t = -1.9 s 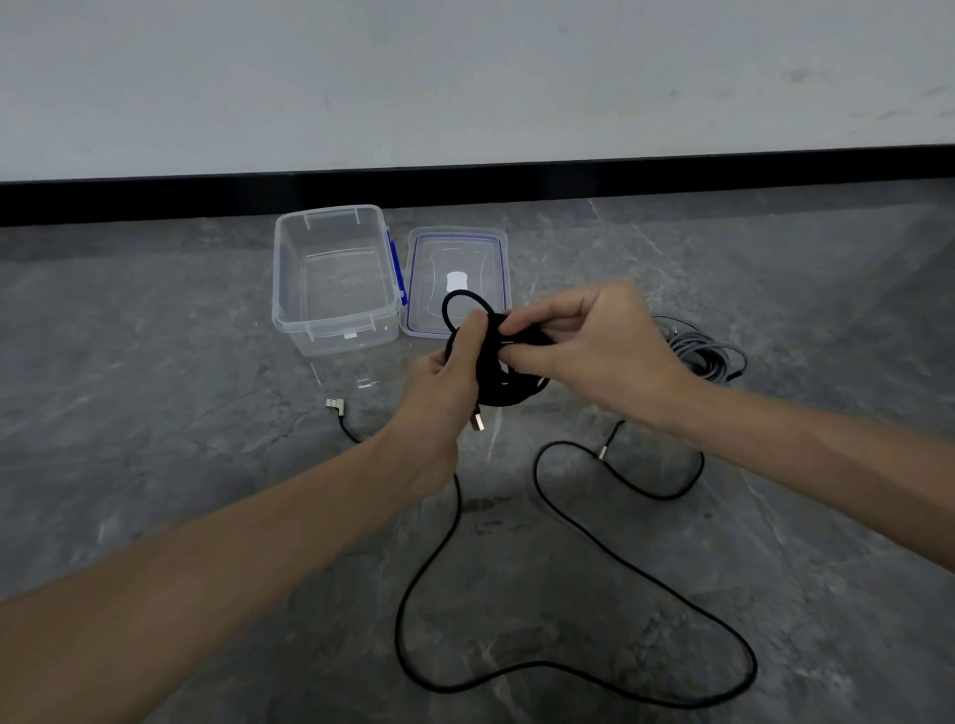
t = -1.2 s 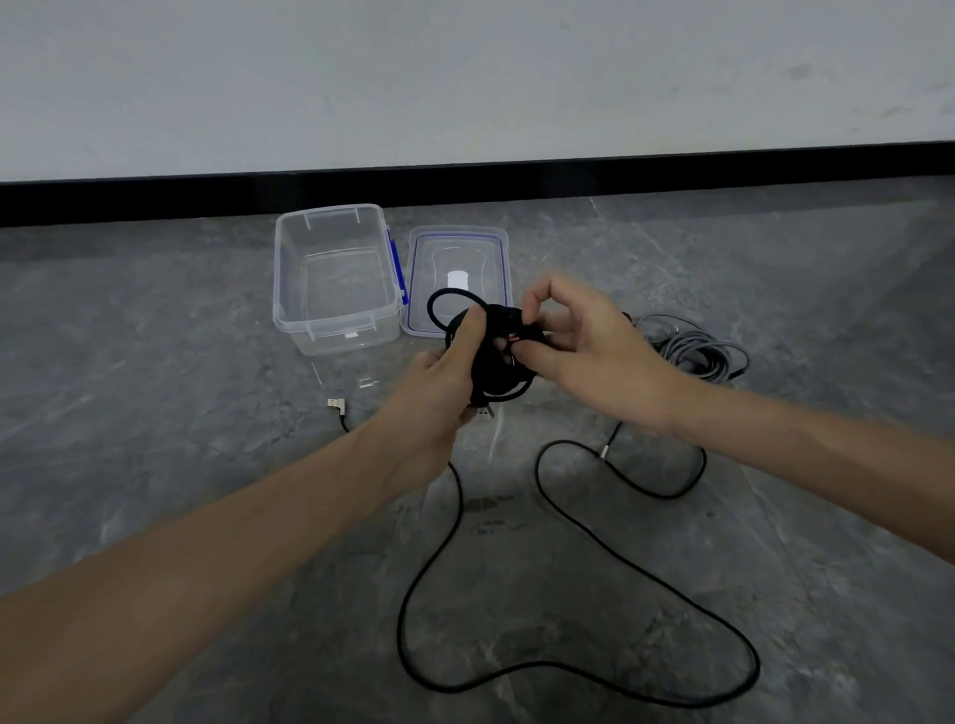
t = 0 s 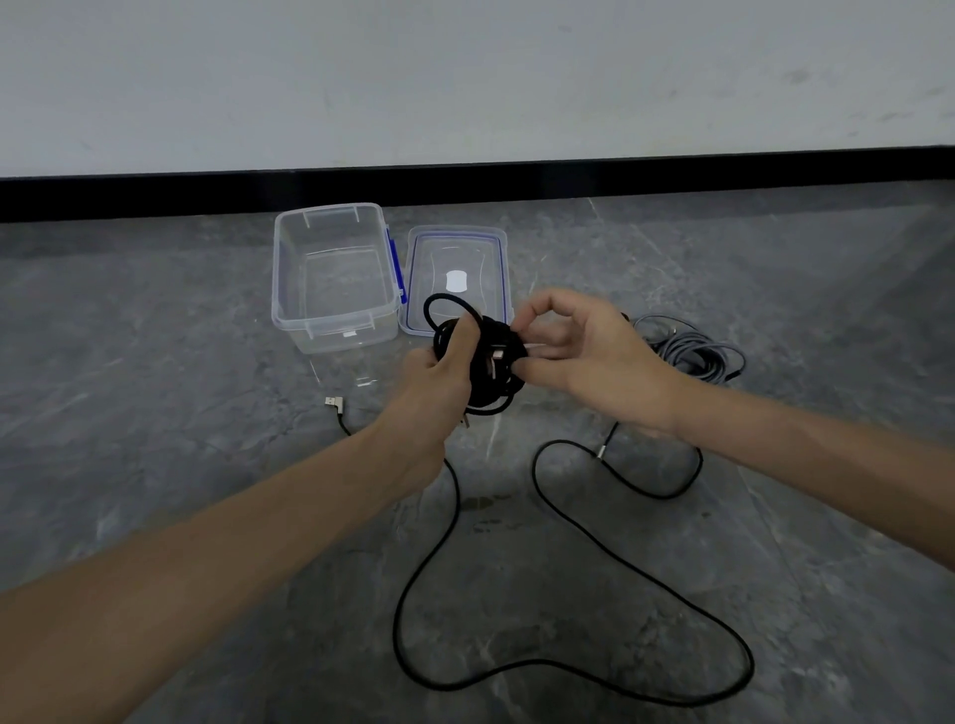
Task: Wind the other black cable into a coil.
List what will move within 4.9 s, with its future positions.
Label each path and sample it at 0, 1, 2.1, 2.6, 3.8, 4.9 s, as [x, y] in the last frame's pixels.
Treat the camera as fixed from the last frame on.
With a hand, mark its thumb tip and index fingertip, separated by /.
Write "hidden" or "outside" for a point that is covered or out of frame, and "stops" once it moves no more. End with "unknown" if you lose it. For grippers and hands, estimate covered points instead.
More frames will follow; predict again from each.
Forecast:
black coiled cable: [489, 361] [494, 361] [474, 311] [483, 336] [549, 346] [558, 383]
left hand: [477, 313]/[504, 348] [491, 292]/[507, 339] [475, 268]/[463, 272] [484, 296]/[473, 295] [535, 342]/[545, 321] [545, 373]/[536, 383]
right hand: [512, 371]/[514, 339] [512, 337]/[516, 330] [558, 328]/[568, 337] [524, 364]/[516, 337] [526, 407]/[541, 342] [566, 385]/[566, 384]

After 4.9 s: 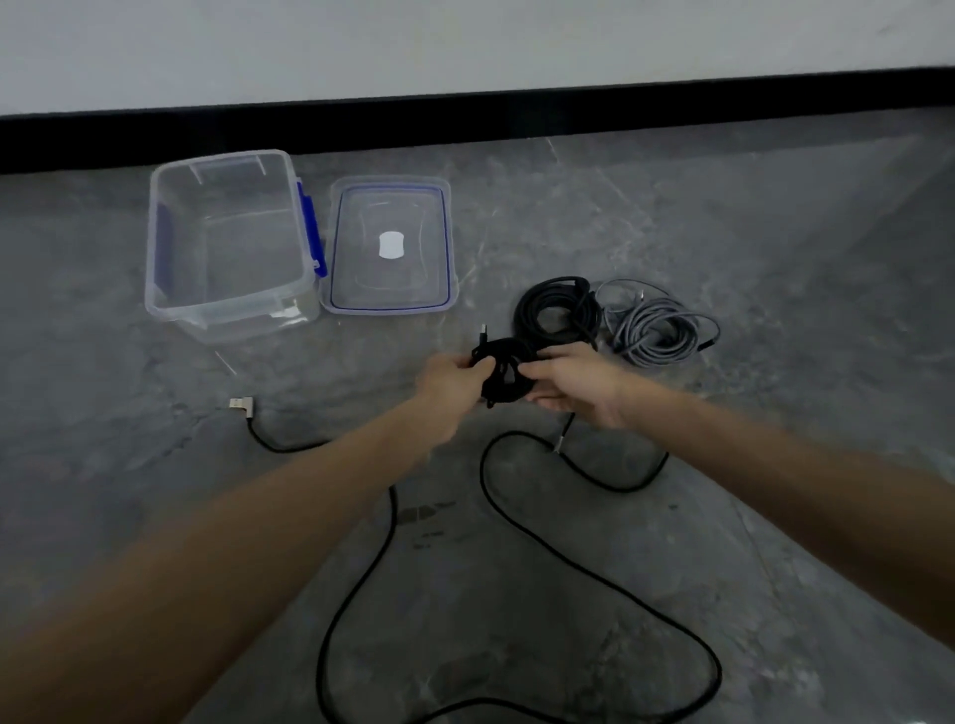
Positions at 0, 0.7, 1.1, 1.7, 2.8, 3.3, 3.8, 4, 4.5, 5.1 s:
black coiled cable: [504, 370] [481, 366] [433, 406] stops
black cable with angled metal plugs: [477, 700] [477, 700] [480, 701] [413, 664] outside [300, 628] [263, 639] [246, 651] [284, 700] [314, 450]
left hand: [492, 356]/[484, 365] [474, 378]/[462, 382] [476, 435]/[486, 436] [486, 435]/[508, 406] [288, 230]/[372, 257] [326, 302]/[330, 339] [295, 227]/[316, 333] [282, 255]/[348, 356] [416, 310]/[471, 338] [329, 279]/[390, 273]
right hand: [517, 369]/[518, 366] [526, 372]/[539, 377] [559, 432]/[543, 427] [390, 339]/[396, 325] [329, 408]/[284, 441] [383, 370]/[362, 426] [337, 401]/[333, 491] [390, 277]/[376, 347] [419, 295]/[413, 311] [349, 453]/[353, 505]

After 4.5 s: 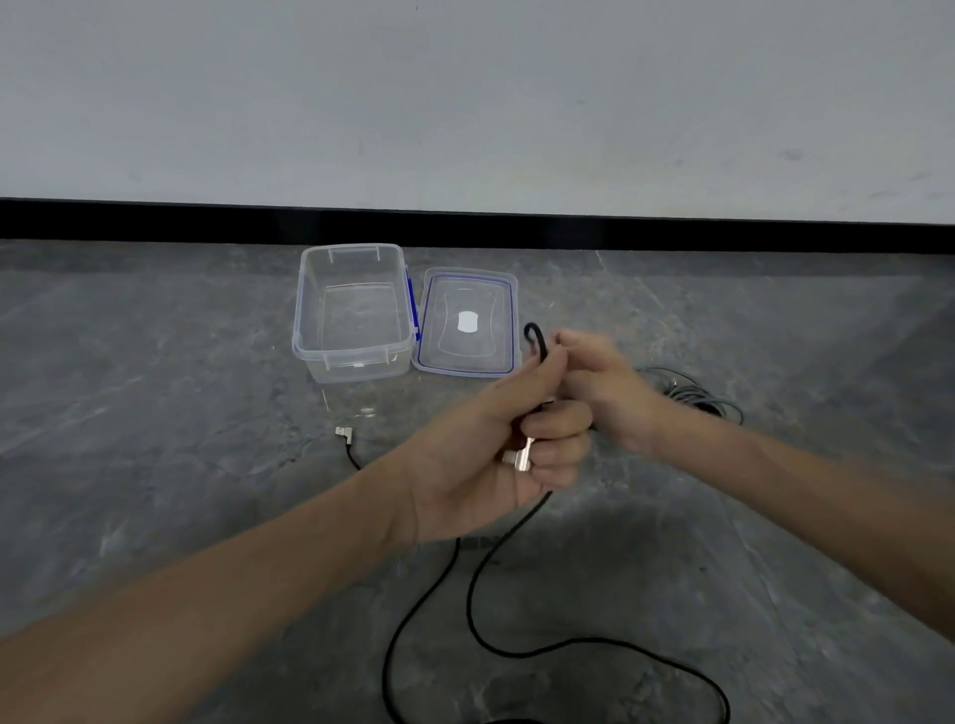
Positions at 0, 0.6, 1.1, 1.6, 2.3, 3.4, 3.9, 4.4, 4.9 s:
black cable with angled metal plugs: [492, 552] [481, 438] [494, 431] [521, 428] [516, 417] [499, 382] [488, 431] [501, 346] [489, 375]
left hand: [574, 355]/[602, 372] [487, 338]/[522, 339] [534, 390]/[568, 408] [534, 363]/[584, 440] [525, 288]/[566, 321] [509, 276]/[533, 319] [522, 352]/[528, 448] [511, 241]/[537, 290] [527, 381]/[505, 421]
right hand: [530, 356]/[529, 366] [487, 450]/[485, 486] [499, 380]/[513, 417] [523, 365]/[525, 376] [494, 401]/[501, 443] [477, 408]/[494, 453] [503, 373]/[521, 436] [500, 389]/[493, 428] [492, 456]/[543, 479]

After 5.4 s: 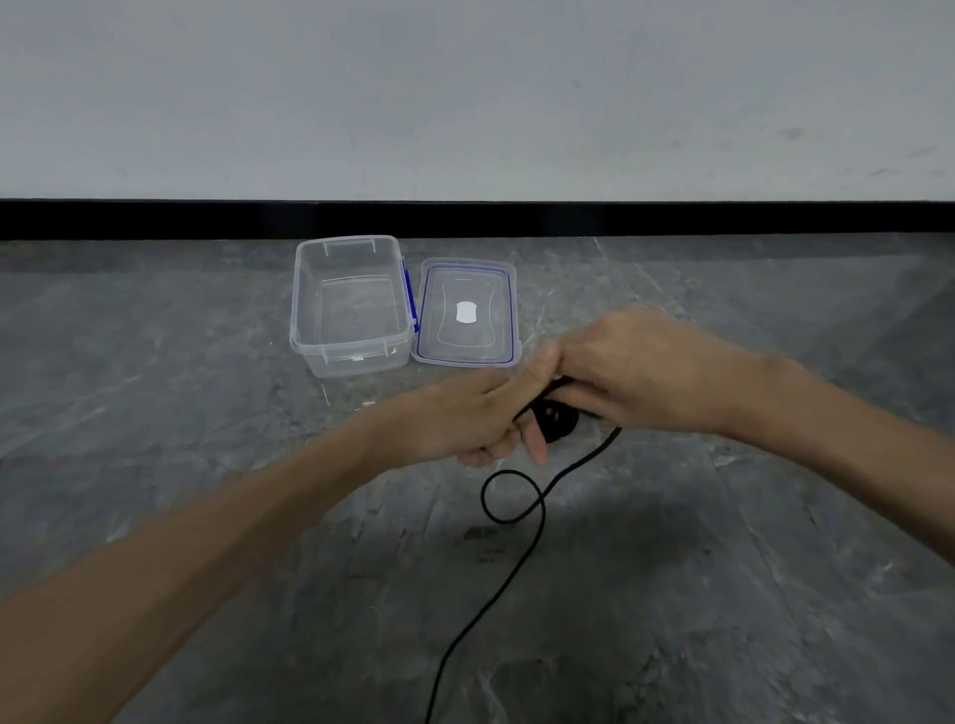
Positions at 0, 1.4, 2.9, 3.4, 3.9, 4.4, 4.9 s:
black cable with angled metal plugs: [534, 403] [441, 345] [505, 414] [497, 320] [480, 299] [519, 431] [522, 317]
left hand: [564, 350]/[545, 460] [478, 351]/[490, 391] [530, 314]/[554, 438] [547, 231]/[525, 301] [525, 279]/[542, 354] [562, 332]/[547, 469] [532, 224]/[566, 284]
right hand: [541, 382]/[545, 387] [495, 398]/[509, 455] [511, 361]/[548, 413] [543, 294]/[559, 387] [495, 405]/[500, 462] [533, 357]/[538, 361] [515, 372]/[519, 430]

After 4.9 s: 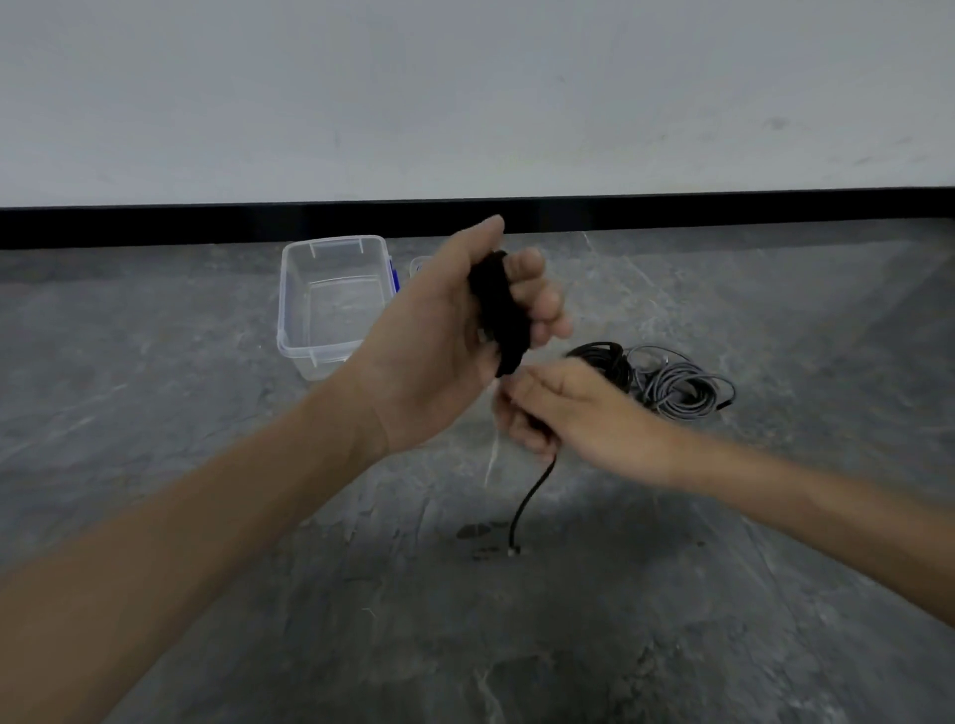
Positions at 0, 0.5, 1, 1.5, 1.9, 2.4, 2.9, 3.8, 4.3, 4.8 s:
black cable with angled metal plugs: [501, 313] [462, 332] [493, 398] [454, 351] [461, 357] [473, 349] [478, 351] [502, 367] [509, 370] [493, 366]
left hand: [507, 219]/[541, 279] [503, 347]/[506, 397] [533, 319]/[488, 418] [478, 259]/[454, 341] [491, 307]/[514, 333] [456, 277]/[530, 303] [460, 276]/[541, 323] [510, 335]/[543, 354] [528, 354]/[523, 338] [482, 328]/[503, 355]
right hand: [498, 369]/[503, 428] [499, 392]/[500, 429] [514, 317]/[503, 339] [483, 409]/[458, 423] [497, 395]/[497, 406] [480, 356]/[467, 327] [472, 362]/[464, 308] [508, 367]/[500, 371] [533, 364]/[513, 342] [516, 333]/[487, 340]

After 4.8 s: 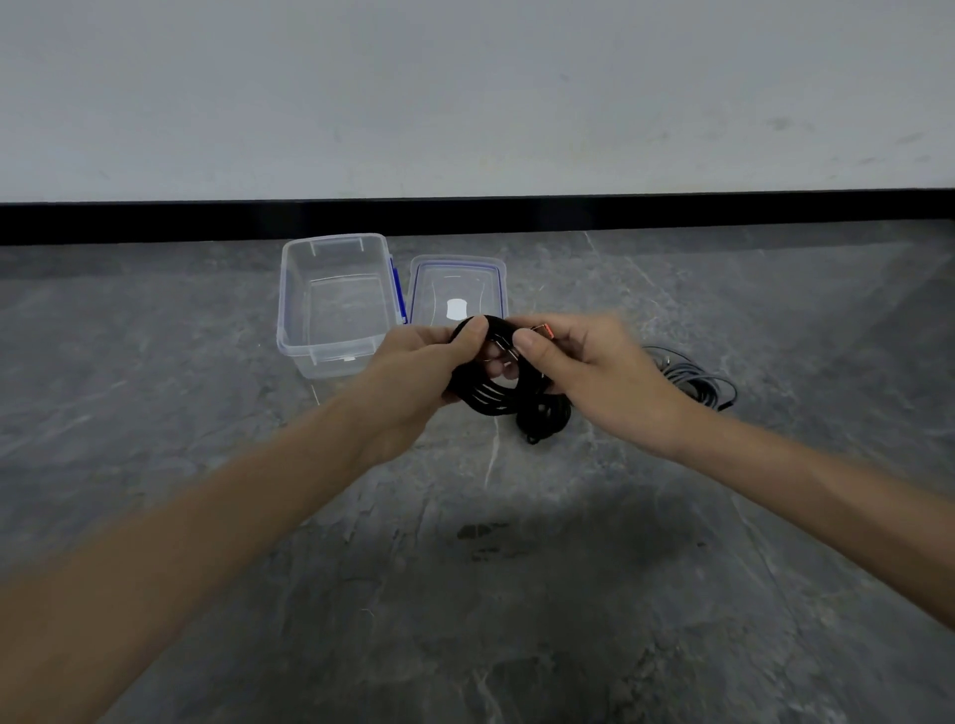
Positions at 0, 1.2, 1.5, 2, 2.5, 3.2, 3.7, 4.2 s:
black cable with angled metal plugs: [495, 366] [496, 383] [498, 384] [508, 376] [482, 374] [478, 372] [505, 388] [511, 371]
left hand: [484, 327]/[505, 355] [501, 363]/[499, 331] [508, 363]/[502, 342] [489, 319]/[489, 363] [479, 320]/[468, 363] [474, 320]/[463, 358] [516, 337]/[509, 356] [503, 314]/[495, 345]
right hand: [519, 333]/[489, 340] [511, 349]/[481, 347] [517, 346]/[484, 344] [529, 336]/[497, 343] [501, 353]/[522, 352] [502, 374]/[496, 355] [495, 400]/[480, 377] [540, 357]/[509, 356]

